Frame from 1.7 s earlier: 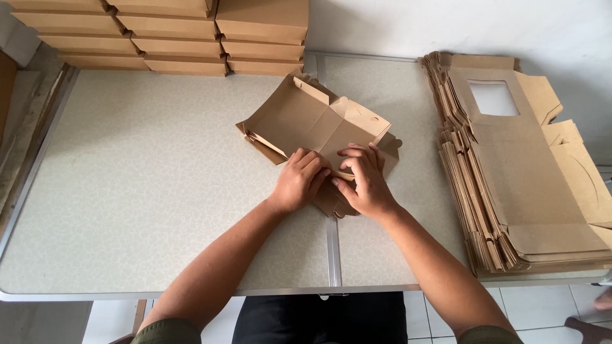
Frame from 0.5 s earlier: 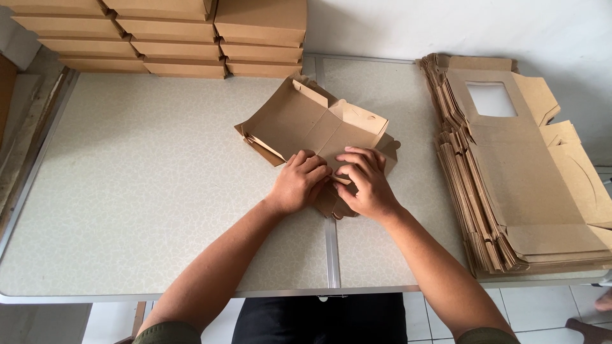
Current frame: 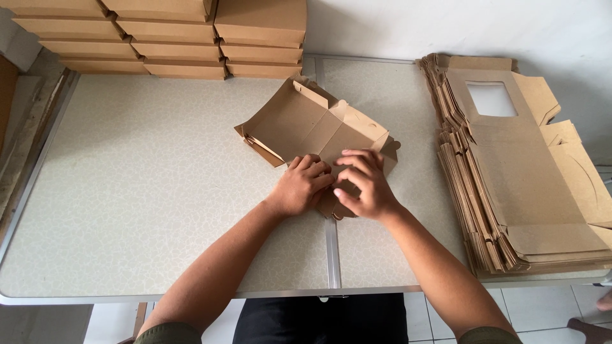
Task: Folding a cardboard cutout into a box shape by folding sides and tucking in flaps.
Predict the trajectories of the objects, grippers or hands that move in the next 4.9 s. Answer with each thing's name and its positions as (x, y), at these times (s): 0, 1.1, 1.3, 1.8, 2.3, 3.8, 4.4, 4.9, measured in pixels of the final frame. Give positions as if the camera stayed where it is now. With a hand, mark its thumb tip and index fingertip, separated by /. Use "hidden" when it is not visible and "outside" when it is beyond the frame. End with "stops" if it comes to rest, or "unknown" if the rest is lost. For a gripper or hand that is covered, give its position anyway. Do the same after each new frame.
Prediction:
brown cardboard clamshell box: (318, 133) (314, 138) (313, 141) (314, 142) (313, 145) (304, 161) (312, 186) (310, 189)
flat brown cardboard cutout: (333, 200) (335, 197) (325, 201) (320, 205) (316, 206) (293, 235) (306, 262) (306, 266)
left hand: (328, 183)/(329, 183) (297, 162)/(300, 176) (276, 151)/(290, 158) (272, 148)/(270, 128) (271, 147)/(273, 126) (319, 205)/(321, 176) (322, 204)/(321, 188) (269, 153)/(269, 123)
right hand: (334, 189)/(340, 183) (367, 153)/(375, 146) (360, 165)/(370, 169) (359, 169)/(368, 175) (359, 160)/(367, 144) (361, 150)/(362, 142) (354, 161)/(360, 134) (360, 172)/(354, 133)

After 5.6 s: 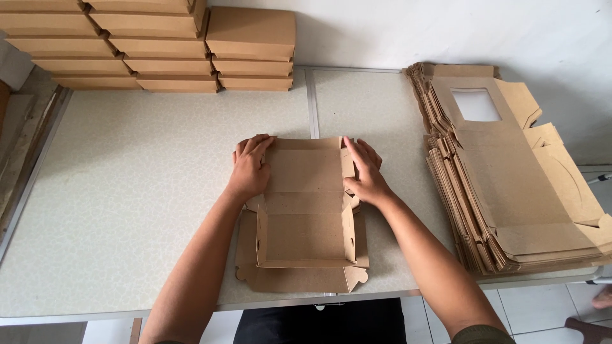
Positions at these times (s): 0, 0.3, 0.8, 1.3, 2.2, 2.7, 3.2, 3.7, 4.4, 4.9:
left hand: (262, 170)/(271, 141) (264, 171)/(270, 143) (266, 167)/(271, 149) (270, 166)/(273, 162) (285, 176)/(287, 159) (289, 164)/(291, 157) (296, 164)/(292, 152) (272, 153)/(270, 143) (293, 150)/(293, 144) (332, 159)/(322, 159)
right hand: (350, 183)/(345, 138) (346, 183)/(335, 144) (347, 183)/(337, 151) (341, 181)/(333, 157) (321, 180)/(322, 160) (312, 167)/(314, 155) (306, 160)/(322, 141) (326, 156)/(327, 148) (349, 153)/(353, 153) (346, 155)/(346, 154)

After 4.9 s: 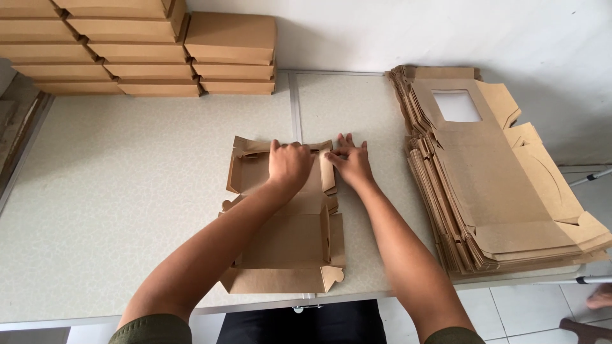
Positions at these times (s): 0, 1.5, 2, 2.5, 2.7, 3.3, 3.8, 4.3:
left hand: (313, 161)/(303, 161) (316, 163)/(315, 163) (320, 162)/(316, 161) (321, 159)/(317, 157) (320, 160)/(318, 159) (321, 161)/(319, 162) (323, 164)/(322, 161) (323, 168)/(323, 162)

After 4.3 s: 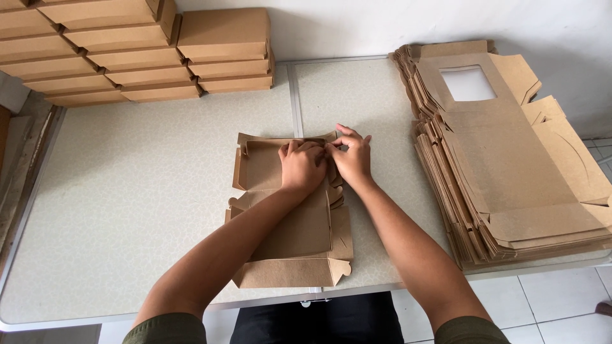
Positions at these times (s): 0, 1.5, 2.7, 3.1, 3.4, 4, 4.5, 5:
left hand: (324, 160)/(323, 154) (240, 151)/(241, 151) stops
right hand: (327, 146)/(329, 148) (266, 168)/(252, 155) (267, 175)/(245, 156) (266, 176)/(247, 157) (264, 177)/(247, 157) (262, 179)/(247, 157) (261, 181)/(246, 154) (260, 181)/(244, 150)

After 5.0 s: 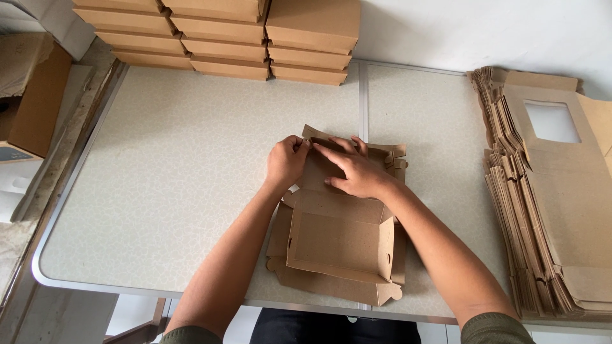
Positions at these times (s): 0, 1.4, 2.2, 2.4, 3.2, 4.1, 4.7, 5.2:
brown cardboard clamshell box: (342, 208) (342, 211) (340, 211) (339, 211) (341, 204) (336, 192) (332, 195) (339, 196)
left hand: (308, 145)/(308, 149) (304, 146)/(305, 149) (308, 143)/(309, 148) (311, 150)/(306, 148) (300, 150)/(297, 153) (289, 139)/(287, 141) (285, 137)/(282, 131) (298, 142)/(289, 125)
right hand: (324, 182)/(314, 147) (326, 184)/(312, 154) (325, 186)/(310, 157) (325, 186)/(311, 161) (365, 149)/(362, 143) (388, 184)/(390, 191) (380, 189)/(392, 190) (382, 188)/(393, 185)

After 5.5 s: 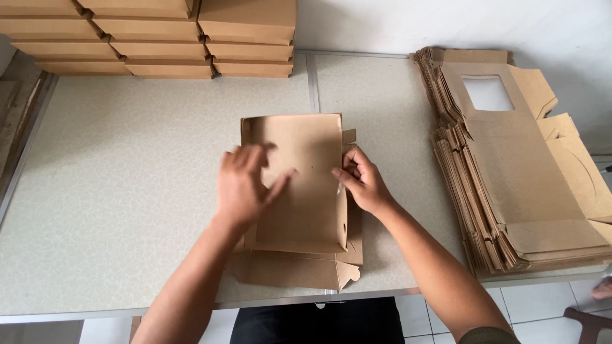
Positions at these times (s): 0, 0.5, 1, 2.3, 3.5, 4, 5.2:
brown cardboard clamshell box: (295, 184) (282, 177) (281, 179) (276, 180) stops
left hand: (293, 174)/(275, 152) (324, 233)/(337, 191) (320, 228)/(326, 193) (311, 212)/(314, 188) (312, 205)/(315, 183) (305, 202)/(310, 199) (313, 204)/(313, 191)
right hand: (336, 170)/(346, 169) (339, 173)/(319, 160) (336, 172)/(326, 169) (326, 190)/(324, 188) (319, 189)/(320, 184) (324, 189)/(325, 183) (321, 196)/(326, 190)

